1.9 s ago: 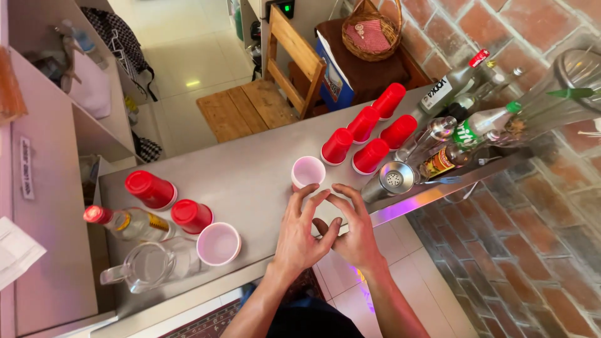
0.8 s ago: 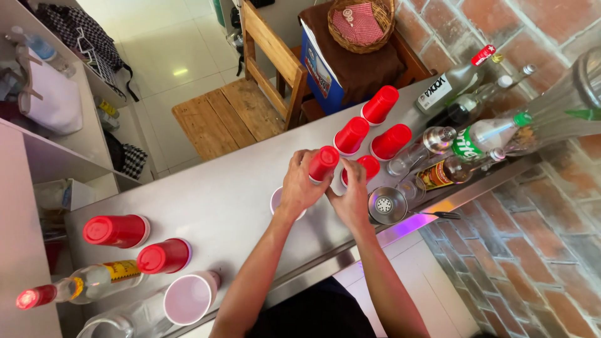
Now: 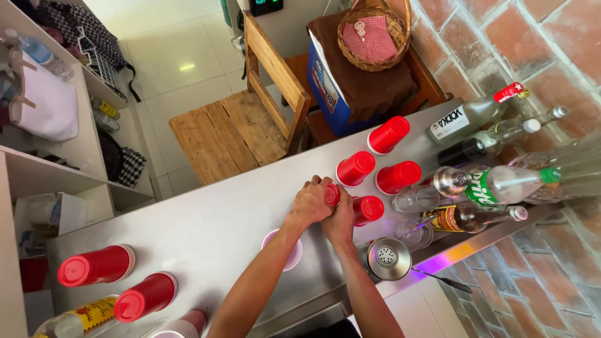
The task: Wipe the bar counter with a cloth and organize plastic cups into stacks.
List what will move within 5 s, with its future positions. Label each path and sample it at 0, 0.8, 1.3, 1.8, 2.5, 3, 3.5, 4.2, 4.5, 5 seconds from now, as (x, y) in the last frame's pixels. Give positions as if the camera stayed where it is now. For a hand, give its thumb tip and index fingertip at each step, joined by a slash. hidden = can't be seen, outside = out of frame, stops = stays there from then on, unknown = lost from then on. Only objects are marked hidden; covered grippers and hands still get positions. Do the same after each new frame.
stack of red plastic cups: (330, 194) (273, 199) (240, 245) (214, 287) (208, 288) (221, 278) (225, 281) (218, 277) (220, 273) (226, 275)
red plastic cup: hidden hidden hidden hidden outside (226, 314) outside outside hidden hidden
red plastic cup: hidden hidden hidden hidden hidden hidden hidden (234, 266) (254, 257) (257, 255)
left hand: (330, 204)/(330, 181) (268, 227)/(243, 210) (251, 282)/(212, 256) (230, 316)/(174, 286) (222, 316)/(171, 290) (236, 302)/(185, 278) (244, 302)/(192, 273) (235, 299)/(181, 275) (237, 296)/(183, 271) (242, 299)/(191, 273)
right hand: (323, 206)/(339, 184) (285, 224)/(297, 189) (262, 257)/(257, 241) (219, 320)/(219, 311) (253, 280)/(252, 279) (269, 275)/(262, 274) (236, 306)/(233, 294) (260, 273)/(259, 277) (269, 271)/(262, 272) (263, 275)/(261, 272)

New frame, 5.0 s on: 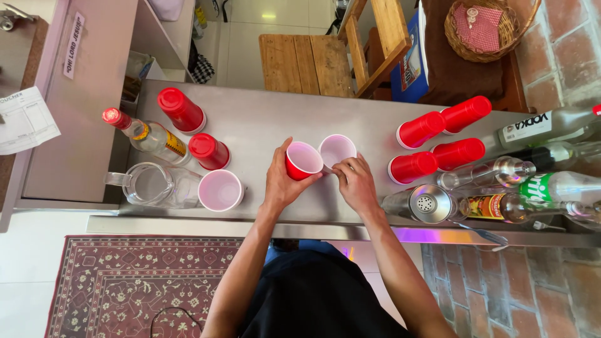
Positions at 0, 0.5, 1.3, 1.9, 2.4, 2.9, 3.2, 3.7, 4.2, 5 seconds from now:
stack of red plastic cups: (336, 155) (336, 155) (336, 155) (336, 156) (323, 156) (273, 184) (267, 199) (265, 208) (257, 217) (257, 218)
stack of red plastic cups: (303, 161) (324, 151) (337, 150) hidden hidden hidden hidden hidden hidden hidden
left hand: (320, 175)/(289, 138) (333, 176)/(300, 130) (328, 178)/(301, 136) (339, 179)/(322, 135) (329, 176)/(311, 138) (286, 201)/(255, 179) (280, 219)/(253, 199) (278, 231)/(256, 215) (274, 247)/(249, 236) (382, 201)/(373, 174)
right hand: (335, 170)/(334, 167) (326, 170)/(331, 167) (331, 171)/(330, 167) (345, 164)/(357, 143) (333, 160)/(340, 137) (282, 182)/(277, 162) (272, 191)/(264, 177) (263, 199)/(257, 190) (255, 215)/(251, 198) (381, 174)/(387, 156)

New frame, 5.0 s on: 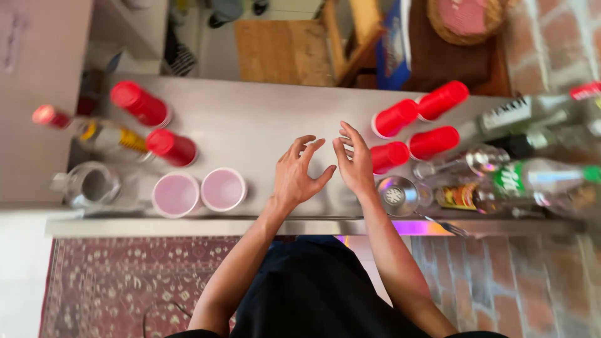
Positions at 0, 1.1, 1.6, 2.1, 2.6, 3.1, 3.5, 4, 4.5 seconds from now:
stack of red plastic cups: (388, 157) (398, 161) (397, 160) (354, 135) (310, 142) (261, 165) (202, 213) (186, 259) (206, 232)
left hand: (332, 168)/(322, 140) (408, 174)/(421, 142) (408, 166)/(416, 140) (375, 133)/(362, 105) (319, 145)/(296, 124) (262, 198)/(228, 175) (200, 269)/(143, 253) (178, 312)/(114, 308) (205, 272)/(149, 263)
right hand: (335, 141)/(343, 123) (419, 145)/(436, 130) (416, 147)/(438, 130) (390, 138)/(407, 117) (333, 146)/(342, 123) (275, 159)/(274, 136) (190, 240)/(179, 218) (164, 323)/(142, 303) (191, 279)/(186, 273)

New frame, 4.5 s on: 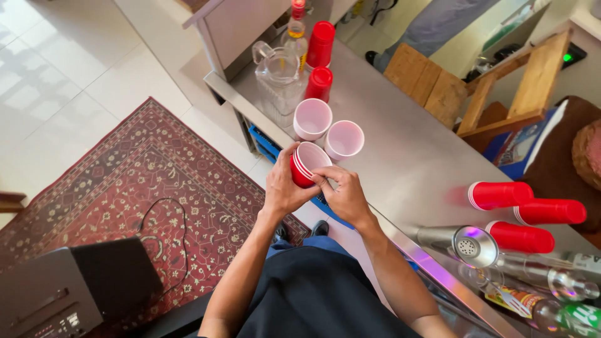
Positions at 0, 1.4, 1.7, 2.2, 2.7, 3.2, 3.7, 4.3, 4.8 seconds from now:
stack of red plastic cups: (310, 164) (305, 153) (308, 149) (354, 145) (378, 152) (366, 142) (351, 139) (363, 142) (387, 136)
red plastic cup: hidden (339, 138) (343, 120) stops
red plastic cup: hidden hidden hidden hidden (400, 143) (419, 135) (383, 142) (367, 154) (367, 154)
left hand: (321, 182)/(295, 143) (321, 166)/(290, 134) (324, 165)/(293, 127) (360, 165)/(349, 115) (393, 171)/(384, 122) (376, 161)/(364, 115) (362, 160)/(347, 112) (371, 165)/(357, 116) (371, 161)/(358, 111)
right hand: (315, 177)/(313, 170) (333, 154)/(330, 153) (339, 147)/(336, 144) (353, 160)/(354, 159) (398, 158)/(402, 160) (444, 156)/(445, 154) (380, 159)/(380, 156) (376, 161)/(391, 143) (383, 161)/(398, 153)

